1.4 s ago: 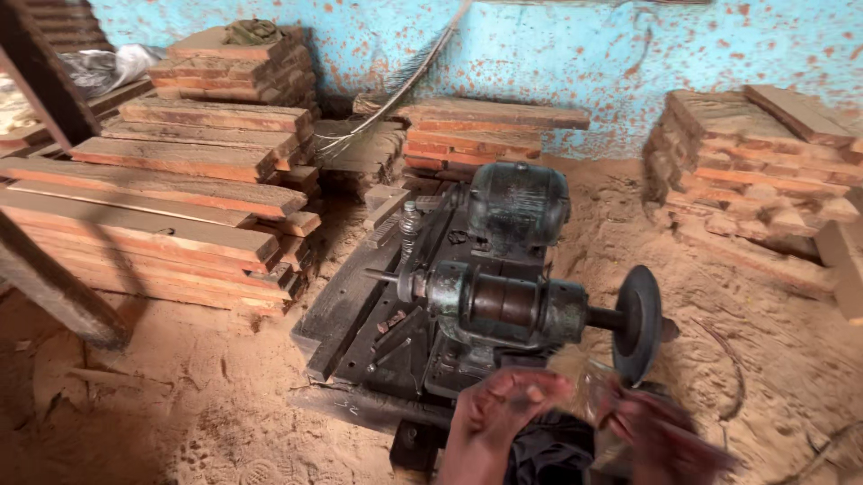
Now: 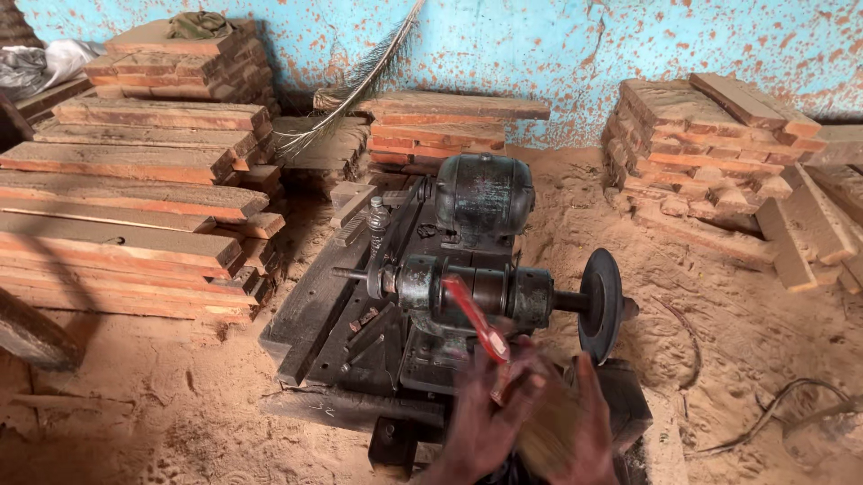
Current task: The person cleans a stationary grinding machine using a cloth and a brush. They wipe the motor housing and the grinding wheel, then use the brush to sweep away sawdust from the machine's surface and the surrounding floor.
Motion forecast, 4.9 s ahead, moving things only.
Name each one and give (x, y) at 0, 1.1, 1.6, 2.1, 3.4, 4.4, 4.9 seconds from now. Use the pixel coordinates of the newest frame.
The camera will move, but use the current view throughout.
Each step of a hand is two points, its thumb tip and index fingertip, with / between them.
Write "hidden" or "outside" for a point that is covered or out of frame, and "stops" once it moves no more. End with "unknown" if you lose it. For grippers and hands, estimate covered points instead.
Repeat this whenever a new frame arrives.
red-handled paintbrush: (510, 366) (565, 469) (552, 470) (520, 442) (519, 481) outside outside
dark cloth: (510, 472) (519, 374) (497, 352) (377, 333) (252, 424) outside hidden
left hand: (524, 374)/(517, 337) (513, 406)/(477, 334) (489, 381)/(478, 366) (325, 359)/(358, 360) (252, 454)/(301, 449) outside outside
right hand: (590, 384)/(562, 347) (564, 448)/(556, 439) (546, 446)/(547, 443) (508, 426)/(517, 414) (522, 463)/(511, 456) outside outside

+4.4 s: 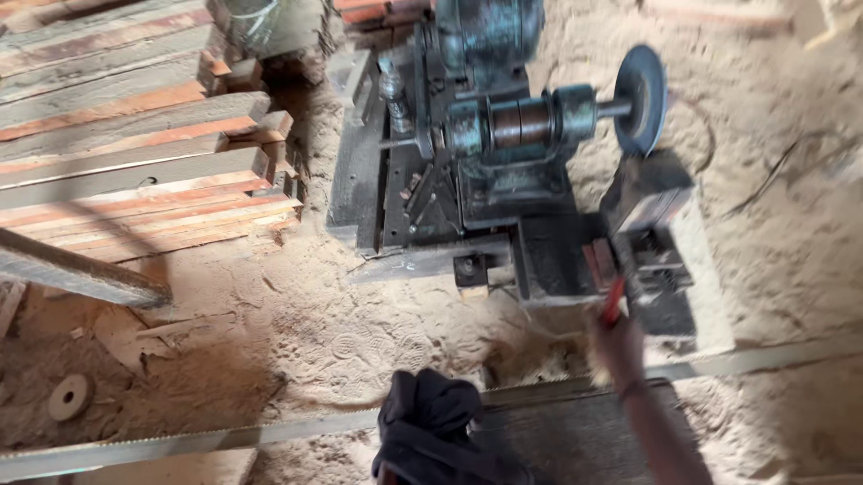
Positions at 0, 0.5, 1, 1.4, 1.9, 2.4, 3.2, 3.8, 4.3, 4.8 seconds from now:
red-handled paintbrush: (607, 321) (680, 431) outside outside (613, 128) (524, 103) (508, 109) (542, 145) (695, 251) outside
dark cloth: (431, 431) outside outside outside (633, 200) (528, 134) (504, 117) (508, 192) (634, 258) outside
ribbed plastic bottle: (392, 92) (392, 92) (392, 92) (392, 92) (392, 92) (392, 92) (384, 58) (383, 179) (637, 312) outside
left hand: (414, 406)/(420, 373) outside/(639, 427) outside outside (487, 253)/(489, 247) (403, 103)/(392, 91) (387, 51)/(370, 47) (432, 208)/(404, 166) (725, 422)/(645, 301) outside/(662, 473)
right hand: (585, 313)/(604, 318) (665, 408)/(639, 399) outside outside/(837, 484) (594, 139)/(627, 95) (515, 113)/(522, 74) (491, 115)/(499, 81) (517, 154)/(524, 134) (649, 277)/(609, 251) outside

